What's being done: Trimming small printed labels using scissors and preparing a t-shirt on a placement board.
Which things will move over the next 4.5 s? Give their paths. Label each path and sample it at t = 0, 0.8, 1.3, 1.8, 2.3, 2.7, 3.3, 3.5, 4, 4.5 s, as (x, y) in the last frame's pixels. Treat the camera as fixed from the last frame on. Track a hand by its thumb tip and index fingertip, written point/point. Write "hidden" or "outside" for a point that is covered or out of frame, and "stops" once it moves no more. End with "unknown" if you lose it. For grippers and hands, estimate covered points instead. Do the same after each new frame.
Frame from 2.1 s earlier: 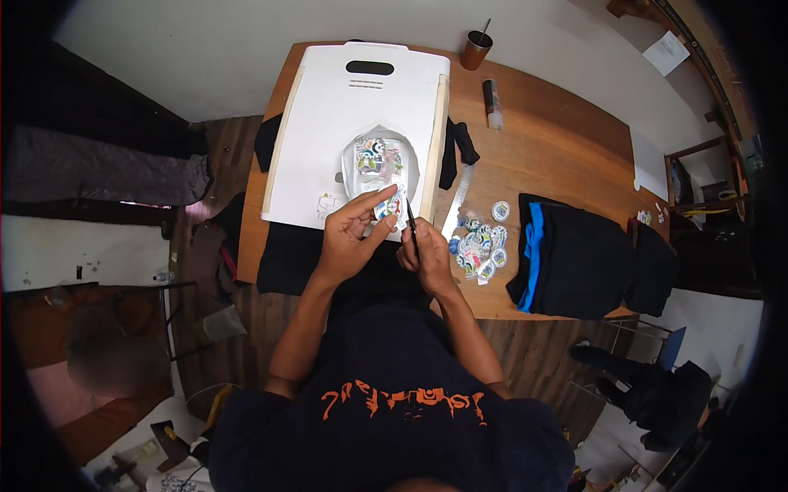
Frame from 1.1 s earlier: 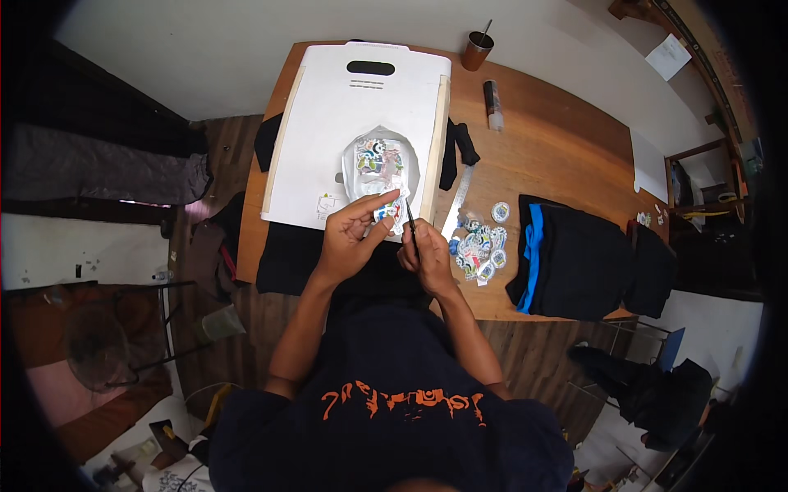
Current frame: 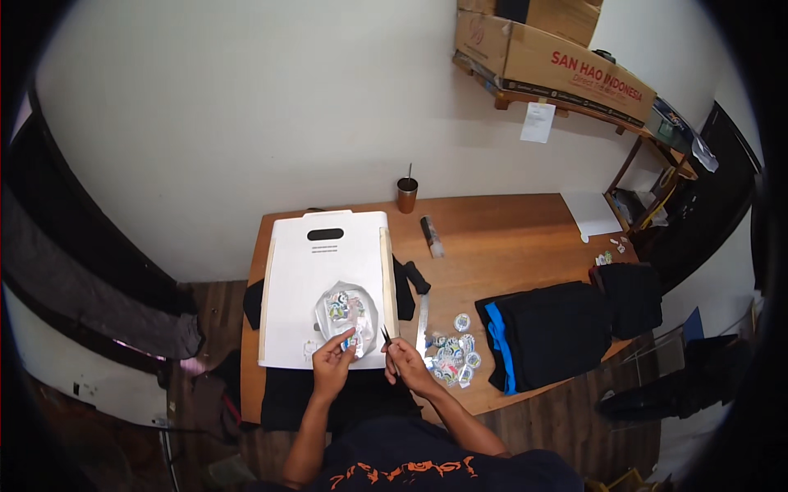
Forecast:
small black scissors: (389, 343) (381, 350) (387, 355) (379, 351) (381, 344) (378, 351) (382, 352) stops
left hand: (349, 344)/(348, 327) (352, 355)/(357, 342) (356, 354)/(357, 342) (348, 350)/(348, 333) (348, 348)/(346, 326) (350, 348)/(347, 326) stops
right hand: (387, 345)/(377, 352) (361, 354)/(359, 344) (363, 358)/(366, 350) (356, 350)/(357, 346) (374, 352)/(363, 349) (383, 353)/(362, 360) (385, 352)/(367, 365) (383, 353)/(367, 367) stops

